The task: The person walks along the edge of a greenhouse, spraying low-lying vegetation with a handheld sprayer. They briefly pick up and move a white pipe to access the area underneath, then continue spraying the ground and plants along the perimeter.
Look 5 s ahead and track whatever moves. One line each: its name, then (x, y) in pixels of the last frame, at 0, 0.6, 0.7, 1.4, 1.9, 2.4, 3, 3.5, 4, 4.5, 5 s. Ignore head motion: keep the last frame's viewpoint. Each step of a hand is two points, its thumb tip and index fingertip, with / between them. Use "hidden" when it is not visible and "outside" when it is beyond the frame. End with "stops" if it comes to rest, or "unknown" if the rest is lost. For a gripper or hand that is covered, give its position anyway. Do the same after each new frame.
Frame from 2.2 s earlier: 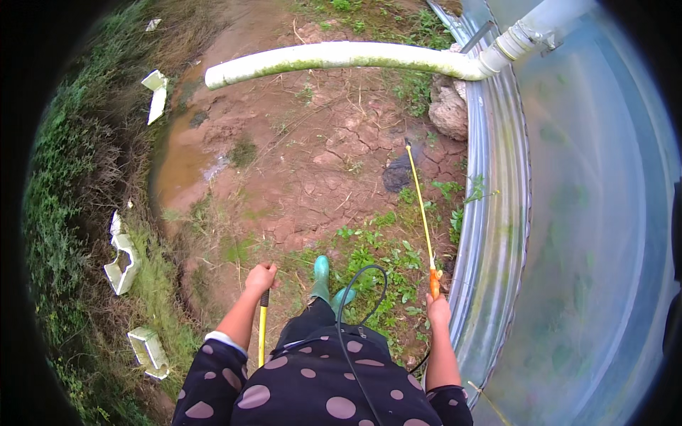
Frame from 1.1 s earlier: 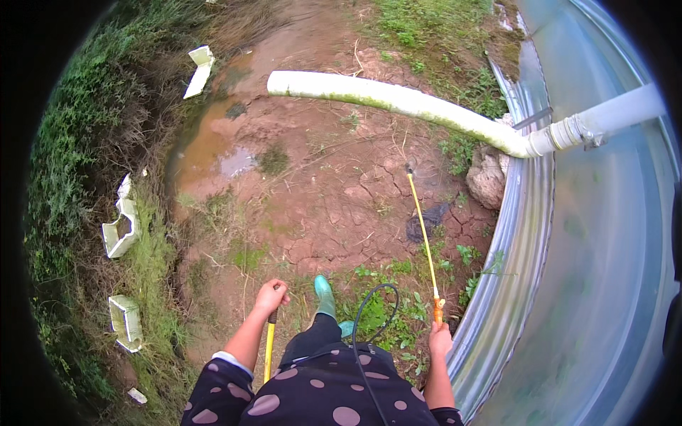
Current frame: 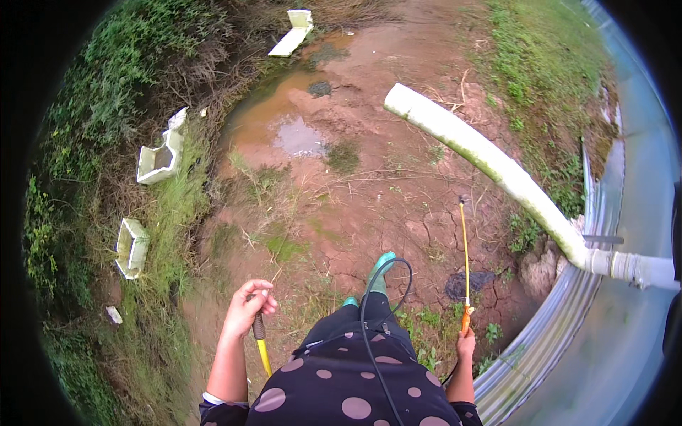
yellow spray wand with orange grip: (467, 268) (491, 237) (481, 229) (481, 221) (466, 180) (430, 134) (412, 96) (425, 75) (442, 83) (473, 101) (501, 137)
yellow pump lever with dark grip: (261, 344) (293, 245) (290, 233) (261, 179) (268, 166) (234, 155) (228, 138) (270, 100) (314, 80) (339, 74) (390, 36)
left hand: (266, 292)/(271, 287) (302, 197)/(305, 197) (297, 189)/(300, 189) (282, 145)/(285, 146) (289, 139)/(292, 140) (253, 132)/(255, 133) (240, 117)/(243, 118) (277, 82)/(280, 83) (326, 69)/(327, 71) (353, 70)/(354, 71) (409, 43)/(408, 44)
right hand: (461, 333)/(468, 329) (471, 291)/(478, 288) (466, 285)/(475, 281) (446, 276)/(452, 281) (432, 224)/(435, 226) (397, 183)/(398, 187) (386, 137)/(385, 142) (406, 108)/(409, 114) (424, 117)/(424, 118) (438, 132)/(438, 134) (436, 137)/(436, 138)

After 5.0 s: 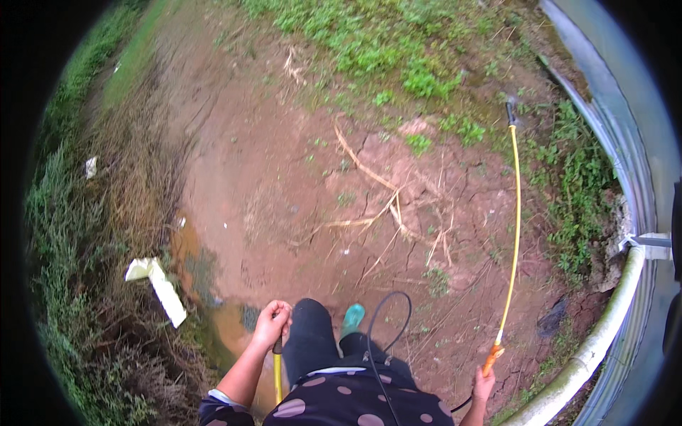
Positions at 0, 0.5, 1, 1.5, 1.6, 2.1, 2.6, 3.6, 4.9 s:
yellow spray wand with orange grip: (518, 236) (437, 235) (572, 280) (573, 224) (580, 208) (598, 234) (571, 212) (592, 273) (536, 69)
yellow pump lever with dark grip: (277, 367) (242, 276) (266, 230) (296, 179) (319, 169) (342, 119) (370, 65) (388, 11) (379, 32)
left hand: (288, 308)/(289, 310) (277, 221)/(275, 227) (188, 95)/(192, 114) (334, 141)/(332, 142) (355, 136)/(352, 139) outside (404, 55)/(402, 59) (424, 14)/(423, 19) (400, 18)/(395, 26)
right hand: (477, 368)/(478, 370) (429, 362)/(433, 364) (485, 357)/(480, 365) (529, 300)/(528, 309) (542, 278)/(542, 287) (565, 282)/(560, 292) (541, 296)/(537, 304) (541, 354)/(534, 366) (591, 156)/(593, 164)

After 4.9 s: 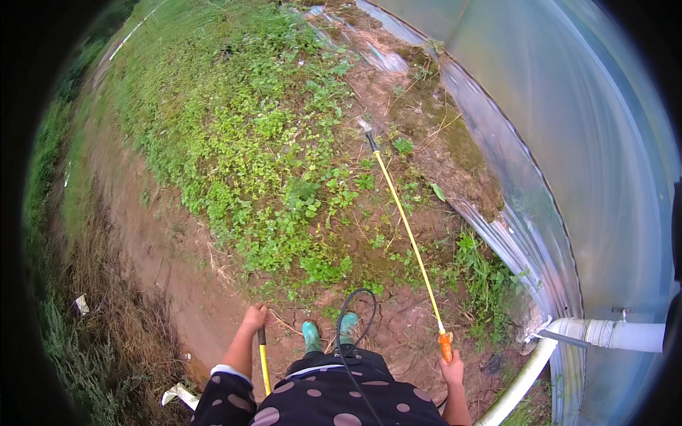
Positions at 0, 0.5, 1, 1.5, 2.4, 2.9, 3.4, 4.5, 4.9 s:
yellow spray wand with orange grip: (413, 245) (416, 259) (446, 310) (461, 335) (375, 293) (367, 333) (365, 298) (326, 262) (334, 314)
yellow pump lever with dark grip: (263, 357) (245, 409) (276, 350) (274, 349) hidden hidden hidden (191, 343) (201, 365)
left hand: (269, 307)/(270, 307) (234, 368)/(243, 362) (280, 296)/(279, 296) (287, 295)/(288, 301) (285, 269)/(277, 267) (333, 256)/(327, 253) (303, 243)/(304, 244) (192, 294)/(205, 302) (208, 312)/(213, 302)
right hand: (442, 358)/(449, 356) (443, 359)/(449, 360) (447, 404)/(451, 408) (448, 423)/(451, 425) (400, 389)/(404, 390) (375, 393)/(379, 392) (388, 379)/(394, 378) (402, 354)/(409, 351) (424, 368)/(433, 363)

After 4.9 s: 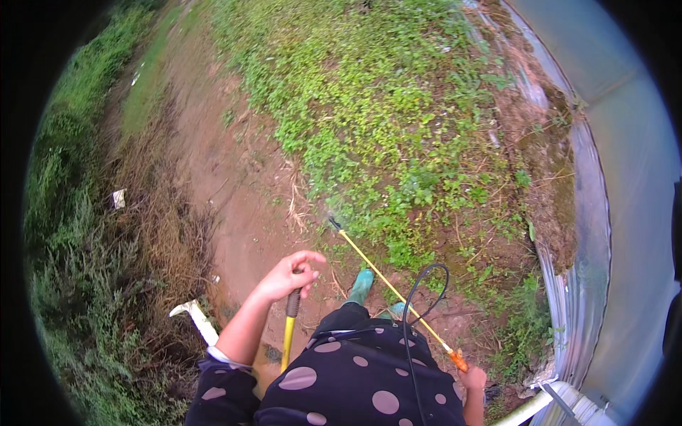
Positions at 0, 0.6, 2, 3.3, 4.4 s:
yellow spray wand with orange grip: (400, 296) (388, 294) (307, 245) (446, 214) (489, 136)
yellow pump lever with dark grip: (289, 328) (290, 333) (285, 339) (239, 290) hidden
left hand: (317, 276)/(322, 266) (295, 271)/(295, 269) (274, 285)/(279, 290) (250, 254)/(252, 263) (266, 34)/(262, 49)
right hand: (458, 372)/(466, 370) (457, 347)/(465, 344) (373, 277)/(383, 271) (472, 322)/(479, 324) (523, 257)/(525, 262)

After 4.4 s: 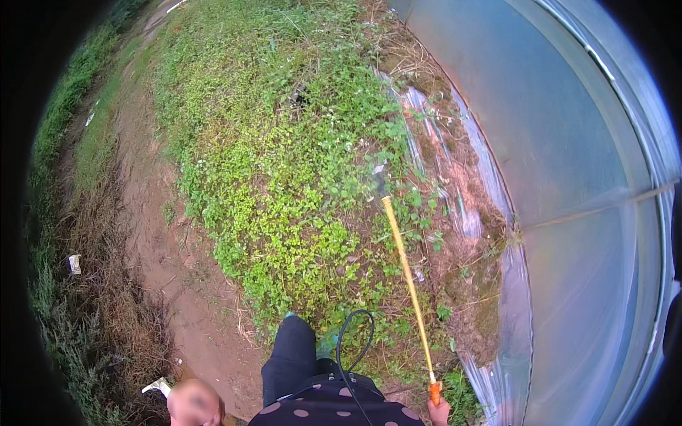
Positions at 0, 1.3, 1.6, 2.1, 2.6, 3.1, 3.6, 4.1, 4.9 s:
yellow spray wand with orange grip: (411, 288) (412, 212) (430, 286) (466, 316) (414, 179) (422, 133) (396, 90) (381, 159) (330, 163)
yellow pump lever with dark grip: hidden (193, 182) (274, 225) (308, 303) (321, 304) (303, 347) (127, 189) (183, 251) (152, 279)
left hand: (214, 408)/(215, 408) (202, 133)/(202, 159) (297, 157)/(300, 160) (328, 218)/(327, 224) (291, 205)/(306, 204) (275, 247)/(268, 247) (122, 170)/(154, 160) (180, 187)/(186, 191) (135, 233)/(160, 236)
right hand: (428, 399)/(431, 400) (471, 332)/(480, 336) (515, 387)/(519, 386) (541, 388)/(544, 388) (487, 270)/(493, 269) (499, 223)/(502, 216) (473, 169)/(475, 163) (483, 208)/(492, 204) (437, 174)/(442, 168)

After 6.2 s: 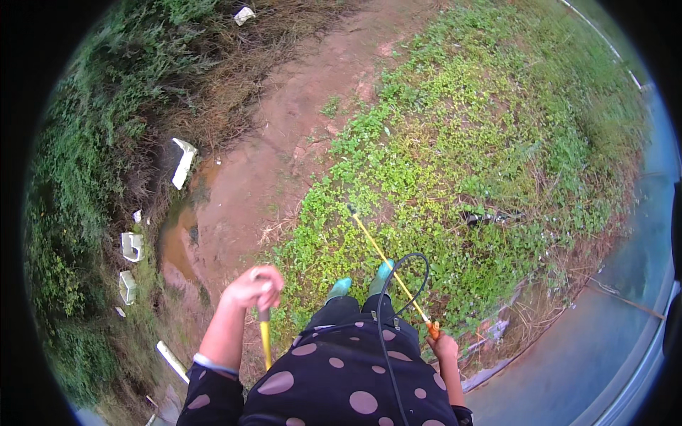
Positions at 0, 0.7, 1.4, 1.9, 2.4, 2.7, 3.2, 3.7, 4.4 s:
yellow spray wand with orange grip: (394, 273) (365, 204) (402, 167) (392, 228) (436, 249) (406, 276) (426, 289) (408, 298) (479, 302)
yellow pump lever with dark grip: (264, 330) (291, 305) (259, 249) (265, 250) (289, 262) (293, 248) (305, 210) (321, 228) hidden
left hand: (268, 290)/(278, 290) (300, 243)/(296, 239) (273, 200)/(280, 202) (292, 199)/(283, 202) (330, 205)/(321, 201) (332, 211)/(323, 202) (331, 173)/(330, 187) (377, 186)/(373, 176) (358, 202)/(356, 198)
right hand: (427, 339)/(439, 339) (406, 259)/(417, 261) (427, 227)/(436, 235) (418, 316)/(426, 315) (421, 344)/(426, 345) (410, 366)/(415, 369) (401, 373)/(404, 377) (373, 389)/(375, 393) (407, 379)/(408, 382)

